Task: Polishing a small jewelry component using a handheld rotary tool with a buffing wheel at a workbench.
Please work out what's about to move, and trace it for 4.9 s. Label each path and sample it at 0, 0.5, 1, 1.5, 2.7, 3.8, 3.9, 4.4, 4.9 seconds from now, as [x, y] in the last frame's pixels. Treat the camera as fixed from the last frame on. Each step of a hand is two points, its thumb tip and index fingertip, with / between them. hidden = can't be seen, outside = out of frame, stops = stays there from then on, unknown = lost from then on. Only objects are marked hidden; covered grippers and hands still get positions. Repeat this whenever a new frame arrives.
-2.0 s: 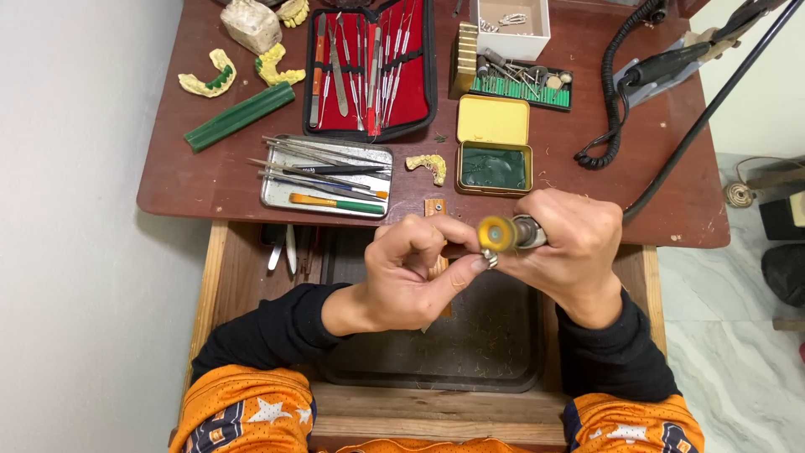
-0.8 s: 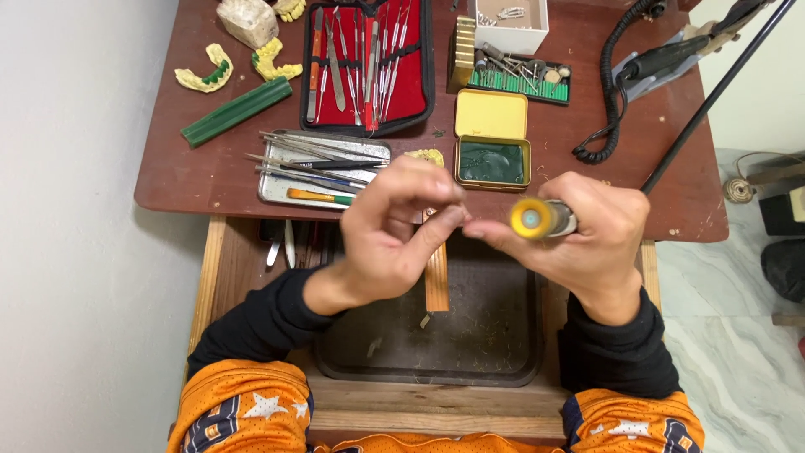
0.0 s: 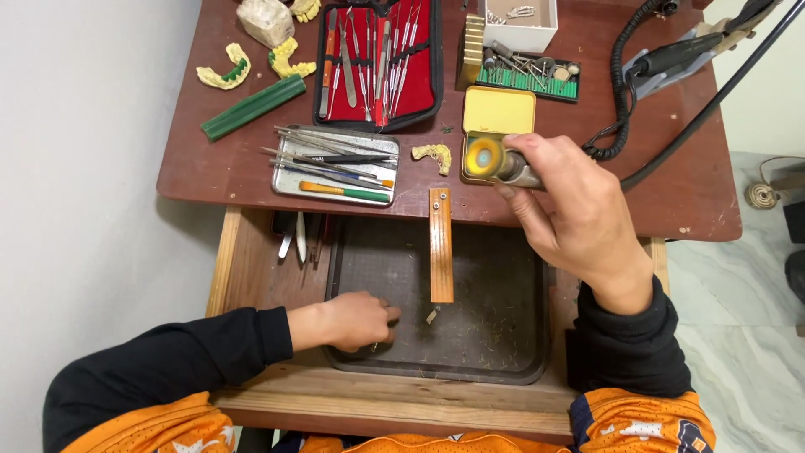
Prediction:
rotary handpiece with yellow buffing wheel: [514, 167] [506, 155] [534, 199] [525, 212] [516, 227] [520, 228] [520, 228] [508, 238] [509, 232]
small silver teeth grill: hidden hidden [460, 208] [468, 218] [467, 231] [471, 241] [471, 241] [466, 242] [465, 244]
left hand: [364, 334]/[385, 338] [377, 327]/[387, 331] [461, 221]/[459, 206] [462, 223]/[470, 201] [463, 236]/[460, 220] [464, 237]/[462, 223] stops
right hand: [507, 182]/[513, 140] [491, 178]/[500, 130] [517, 219]/[528, 179] [461, 248]/[536, 210] [460, 268]/[546, 229] [465, 257]/[525, 228] [467, 258]/[525, 226] [458, 269]/[516, 235] [460, 262]/[523, 231]

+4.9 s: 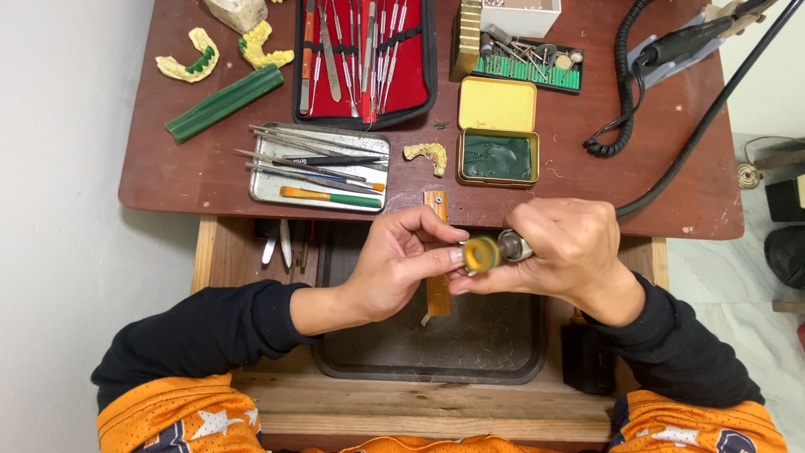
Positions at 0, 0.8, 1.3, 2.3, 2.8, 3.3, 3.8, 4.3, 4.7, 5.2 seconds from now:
left hand: [461, 254]/[461, 236] [458, 256]/[457, 239] [461, 258]/[450, 234] [463, 258]/[436, 241] [460, 257]/[429, 242] [460, 255]/[427, 242] [460, 253]/[451, 233] [461, 262]/[455, 245] stops

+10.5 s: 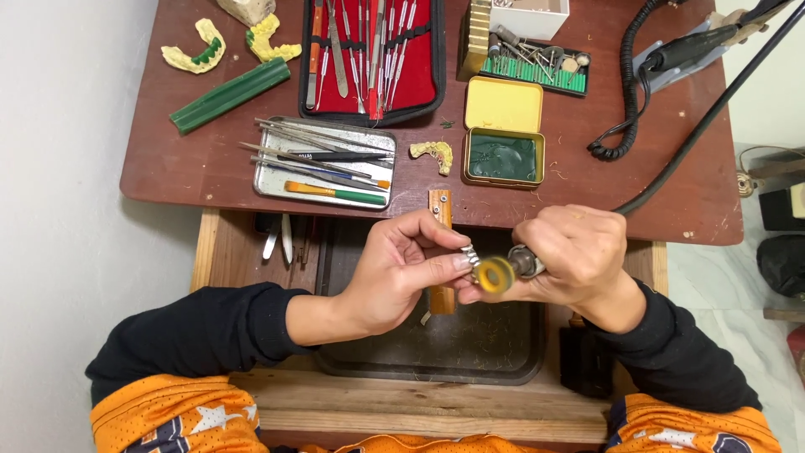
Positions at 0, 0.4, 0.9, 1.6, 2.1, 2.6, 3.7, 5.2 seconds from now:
left hand: [466, 258]/[462, 245] [464, 257]/[460, 244] [465, 257]/[461, 242] [463, 256]/[459, 241] [460, 251]/[462, 226] [468, 265]/[465, 252] [463, 267]/[457, 260] [462, 270]/[457, 261]
right hand: [467, 293]/[525, 251] [463, 291]/[518, 252] [464, 290]/[517, 254] [464, 291]/[518, 251] [468, 281]/[531, 248] [478, 280]/[536, 249] [469, 287]/[528, 247] [471, 284]/[527, 246]

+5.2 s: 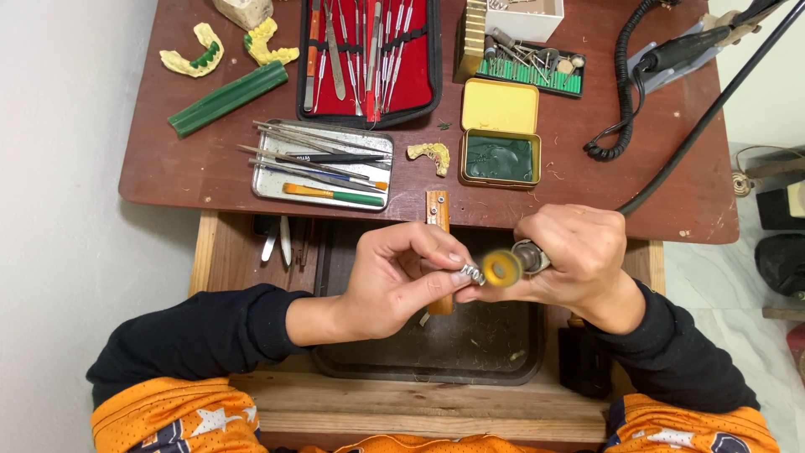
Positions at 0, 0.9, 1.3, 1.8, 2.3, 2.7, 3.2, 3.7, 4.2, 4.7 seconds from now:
rotary handpiece with yellow buffing wheel: [530, 257] [520, 259] [520, 258] [519, 262] [527, 254] [519, 264] [512, 262] [517, 263] [530, 257] [543, 263]
left hand: [461, 274]/[457, 265] [468, 280]/[461, 269] [468, 281]/[460, 271] [470, 280]/[462, 270] [468, 280]/[460, 271] [464, 279]/[455, 281] [467, 281]/[455, 280] [465, 278]/[459, 281] [466, 279]/[464, 283] [472, 276]/[459, 263]
right hand: [471, 289]/[526, 250] [465, 284]/[521, 255] [465, 290]/[523, 254] [465, 292]/[518, 256] [470, 285]/[526, 251] [467, 284]/[523, 257] [460, 288]/[520, 258] [464, 283]/[517, 257] [476, 268]/[523, 250] [493, 260]/[536, 250]

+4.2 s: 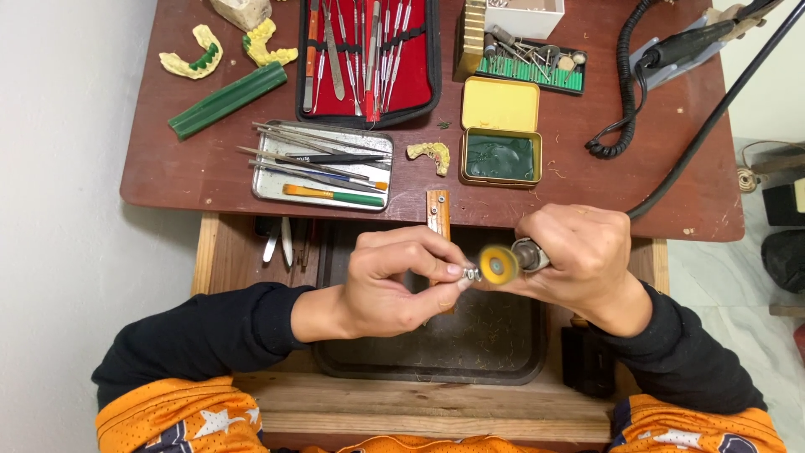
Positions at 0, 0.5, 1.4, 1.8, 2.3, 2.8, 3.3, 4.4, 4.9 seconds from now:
rotary handpiece with yellow buffing wheel: [528, 254] [541, 260] [527, 243] [522, 241] [511, 246] [509, 254] [517, 243] [510, 255] [506, 259]
small silver teeth grill: [470, 273] [464, 260] [462, 254] [465, 253] [460, 256] [460, 263] stops
left hand: [463, 277]/[461, 281] [469, 274]/[455, 261] [456, 251]/[462, 226] [457, 249]/[462, 214] [457, 249]/[461, 230] [458, 254]/[465, 240] [457, 254]/[463, 240] stops
right hand: [475, 267]/[522, 247] [490, 258]/[534, 248] [460, 269]/[528, 238] [458, 270]/[521, 236] [452, 277]/[515, 242] [451, 289]/[515, 246] [456, 284]/[519, 238] [453, 293]/[514, 249] [448, 293]/[511, 250]

